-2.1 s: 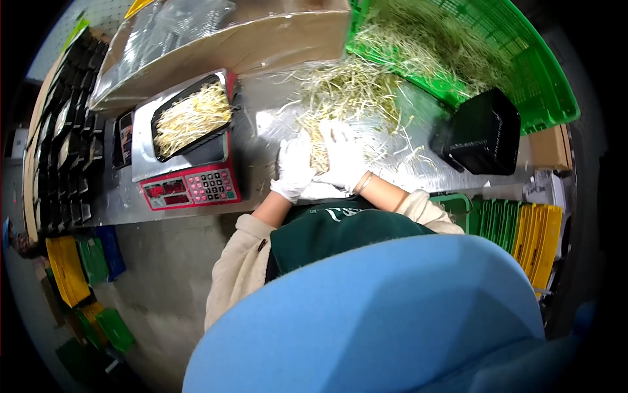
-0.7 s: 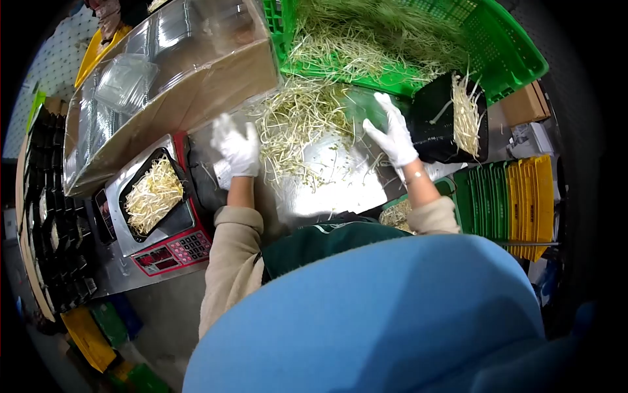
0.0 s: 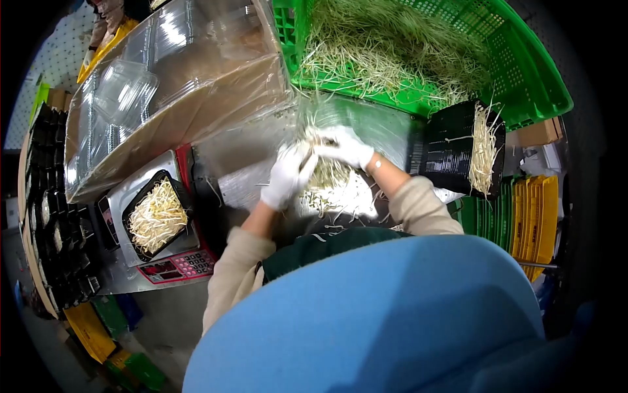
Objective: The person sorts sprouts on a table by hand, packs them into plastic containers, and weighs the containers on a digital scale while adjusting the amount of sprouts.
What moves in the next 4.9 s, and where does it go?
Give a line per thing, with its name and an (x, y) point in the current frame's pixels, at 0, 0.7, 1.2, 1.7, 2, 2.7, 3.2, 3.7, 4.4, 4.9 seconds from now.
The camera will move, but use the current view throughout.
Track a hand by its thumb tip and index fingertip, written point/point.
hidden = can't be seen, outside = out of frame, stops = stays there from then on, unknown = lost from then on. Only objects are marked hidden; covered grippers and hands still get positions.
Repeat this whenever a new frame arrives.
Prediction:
pile of greenish sprout scraps: (327, 165) (331, 189) (406, 230) (424, 263) hidden hidden hidden hidden hidden hidden
large heap of bean sprouts: (360, 49) (360, 49) (360, 49) (360, 49) (360, 49) (346, 49) (346, 53) (336, 64) (344, 84) (313, 133)
left hand: (312, 159)/(310, 148) (303, 247)/(280, 203) (395, 253)/(405, 207) (386, 246)/(393, 229) (292, 211)/(293, 202) (286, 189)/(291, 185) (317, 97)/(329, 96) (346, 73)/(352, 76) (359, 92)/(359, 84) (266, 163)/(260, 146)
right hand: (316, 153)/(311, 136) (388, 174)/(391, 149) (404, 209)/(399, 194) (456, 173)/(485, 147) (447, 166)/(469, 134) outside outside (322, 29)/(328, 25) (322, 49)/(342, 53) (295, 106)/(305, 97)

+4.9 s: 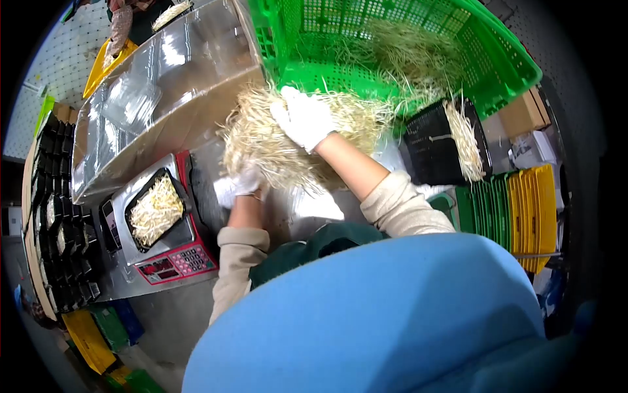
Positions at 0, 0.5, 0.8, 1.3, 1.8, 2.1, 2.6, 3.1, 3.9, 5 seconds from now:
large heap of bean sprouts: (296, 136) (295, 148) (291, 156) (283, 145) (302, 139) (301, 135) (301, 135) (301, 135) (302, 141) (282, 163)
handful of bean sprouts: hidden hidden hidden hidden (356, 109) (293, 180) (255, 228) (272, 229) (254, 227) (254, 227)
left hand: (256, 167)/(251, 152) (249, 212)/(237, 194) (265, 217)/(248, 195) (268, 204)/(231, 177) (279, 160)/(259, 114) (264, 195)/(234, 160) (237, 249)/(218, 229) (281, 234)/(259, 195) (253, 230)/(227, 196) (230, 247)/(228, 228)
right hand: (275, 108)/(286, 102) (312, 174)/(317, 140) (329, 146)/(341, 107) (286, 162)/(282, 115) (366, 118)/(367, 92) (320, 171)/(303, 151) (285, 208)/(277, 201) (314, 223)/(290, 185) (377, 191)/(376, 154) (285, 182)/(278, 176)

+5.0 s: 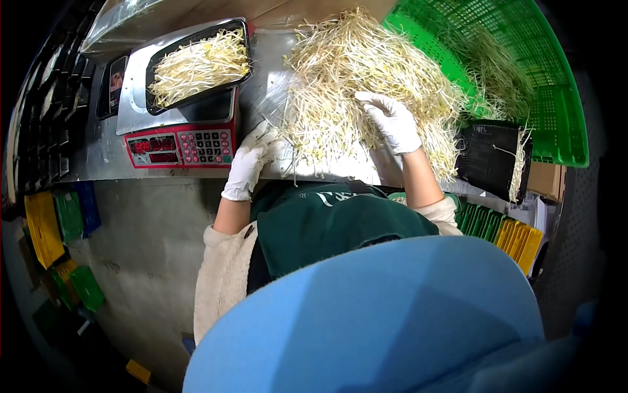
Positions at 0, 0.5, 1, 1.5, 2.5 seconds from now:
left hand: (265, 147)/(264, 127) (261, 156)/(261, 129) (291, 171)/(301, 166) (325, 119)/(358, 100) (281, 151)/(301, 122)
right hand: (366, 106)/(359, 97) (297, 147)/(319, 105) (406, 144)/(416, 121) (423, 213)/(432, 203) (417, 153)/(420, 142)

